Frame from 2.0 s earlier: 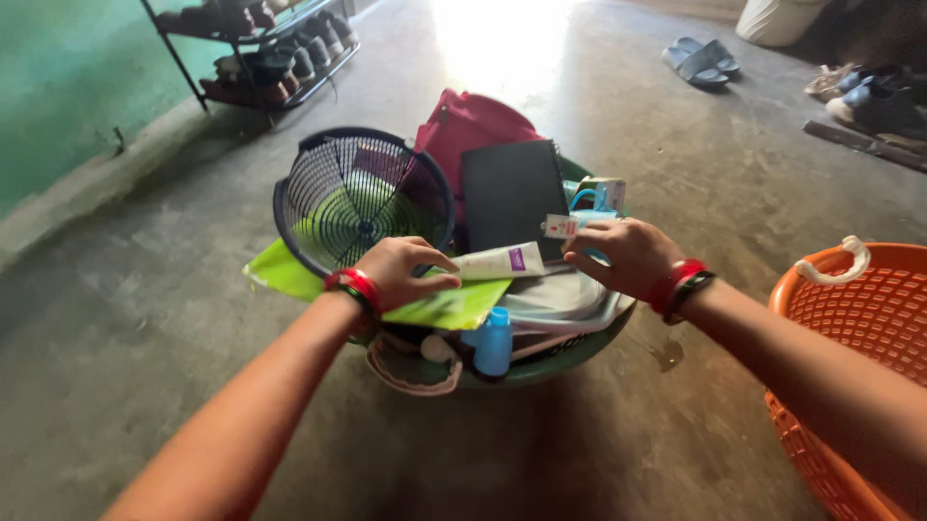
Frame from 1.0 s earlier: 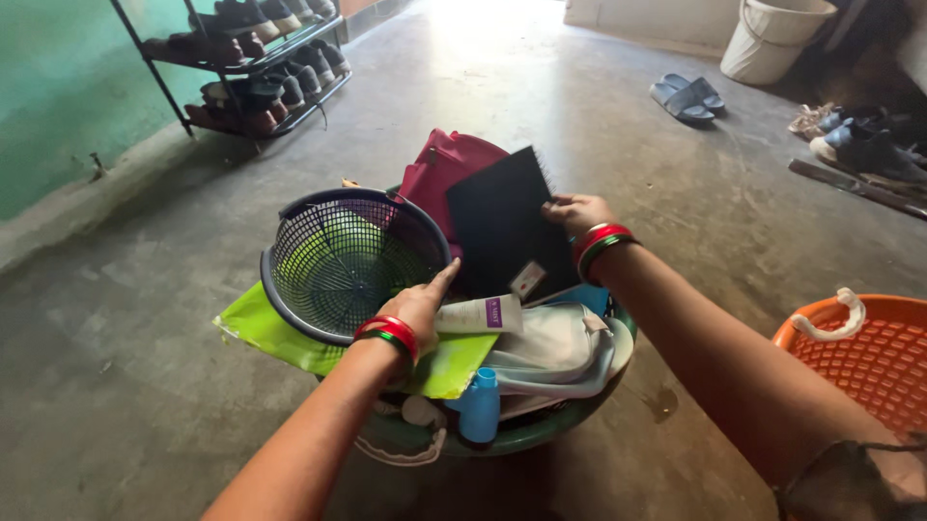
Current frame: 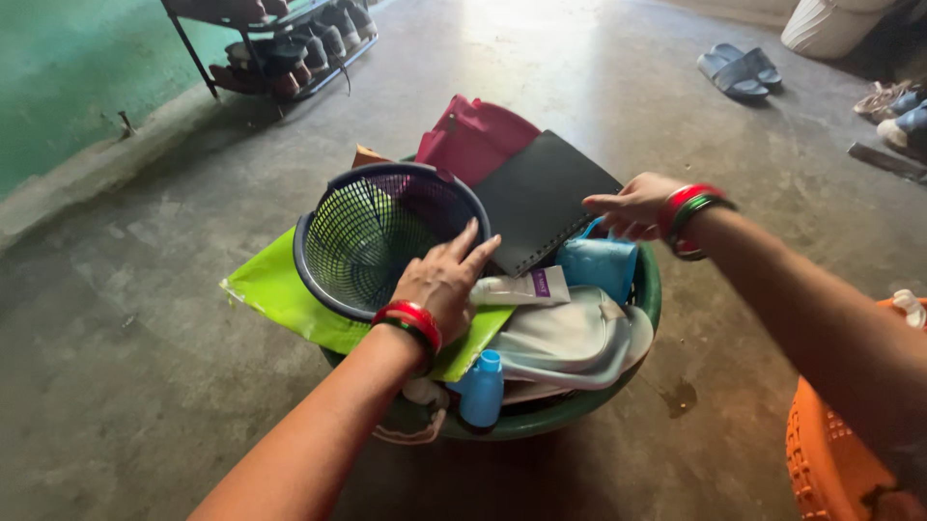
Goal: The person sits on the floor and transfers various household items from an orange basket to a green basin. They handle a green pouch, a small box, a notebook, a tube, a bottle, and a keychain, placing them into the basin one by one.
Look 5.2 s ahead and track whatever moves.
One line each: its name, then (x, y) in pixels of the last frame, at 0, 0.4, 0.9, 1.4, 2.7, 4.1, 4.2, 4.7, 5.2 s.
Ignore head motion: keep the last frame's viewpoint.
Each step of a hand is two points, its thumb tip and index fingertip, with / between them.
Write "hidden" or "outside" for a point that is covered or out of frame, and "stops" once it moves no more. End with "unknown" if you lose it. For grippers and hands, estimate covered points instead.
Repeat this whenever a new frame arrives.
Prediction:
black spiral notebook: (542, 200) (542, 200) (542, 200) (542, 200) (541, 208) (534, 245) stops
dark blue plastic colander: (388, 242) (373, 247) (367, 236) (364, 235) (370, 225) (382, 236) (385, 228) (381, 233) (378, 230)
pink fabric pouch: (472, 140) (472, 140) (472, 140) (472, 140) (472, 140) (534, 99) (540, 87) (450, 112) (453, 124)
blue plastic mug: (597, 265) (595, 274) (633, 261) (638, 277) stops
left hand: (461, 306)/(493, 241) (486, 292)/(488, 205) (432, 294)/(440, 267) (523, 342)/(509, 262) (481, 243)/(440, 215) (480, 272)/(452, 241) (482, 270)/(456, 236) (478, 268)/(451, 233) (475, 268)/(448, 246)
right hand: (587, 204)/(609, 234) (613, 257)/(622, 272) (603, 282)/(622, 280) (583, 399)/(533, 339) (498, 184)/(510, 158) (567, 121)/(586, 126) (572, 108)/(591, 107) (501, 128)/(496, 114) (539, 152)/(554, 133)

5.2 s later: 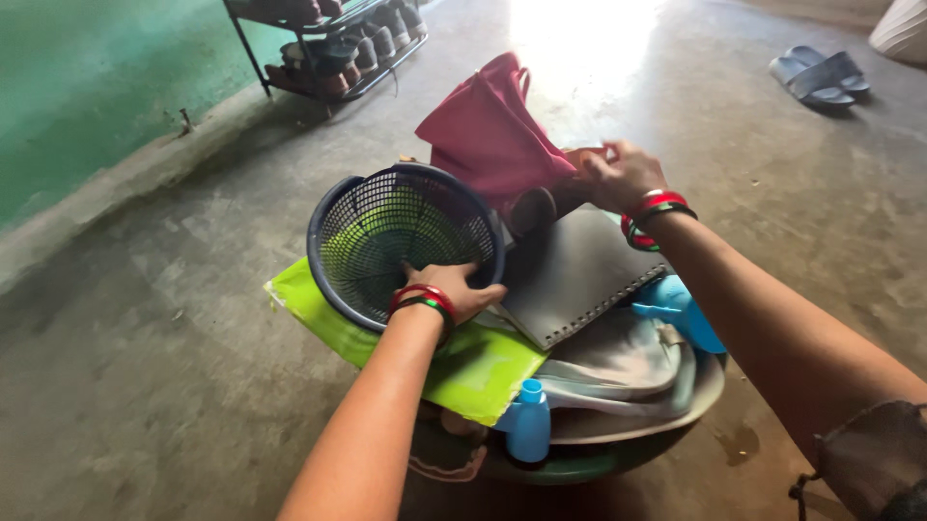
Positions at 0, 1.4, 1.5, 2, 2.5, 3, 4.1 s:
dark blue plastic colander: (406, 246) (401, 225) (418, 220) (534, 185) (499, 204) (407, 233) (188, 196)
pink fabric pouch: (490, 137) (427, 142) stops
large green basin: (547, 326) (540, 318) (545, 316) (565, 337) (559, 324) (538, 307) (340, 290)
lime green flat pouch: (406, 342) (415, 315) (420, 310) (455, 257) (425, 277) (417, 315) (167, 265)
left hand: (505, 290)/(477, 262) (367, 273)/(323, 314) (379, 271)/(334, 300) (457, 213)/(386, 213) (423, 247)/(353, 241) (399, 304)/(325, 325) (296, 295)/(253, 266)
right hand: (580, 168)/(597, 148) (592, 256)/(609, 189) (570, 259)/(580, 179) (493, 290)/(475, 234) (529, 271)/(514, 263) (695, 209)/(675, 237) (476, 228)/(499, 254)

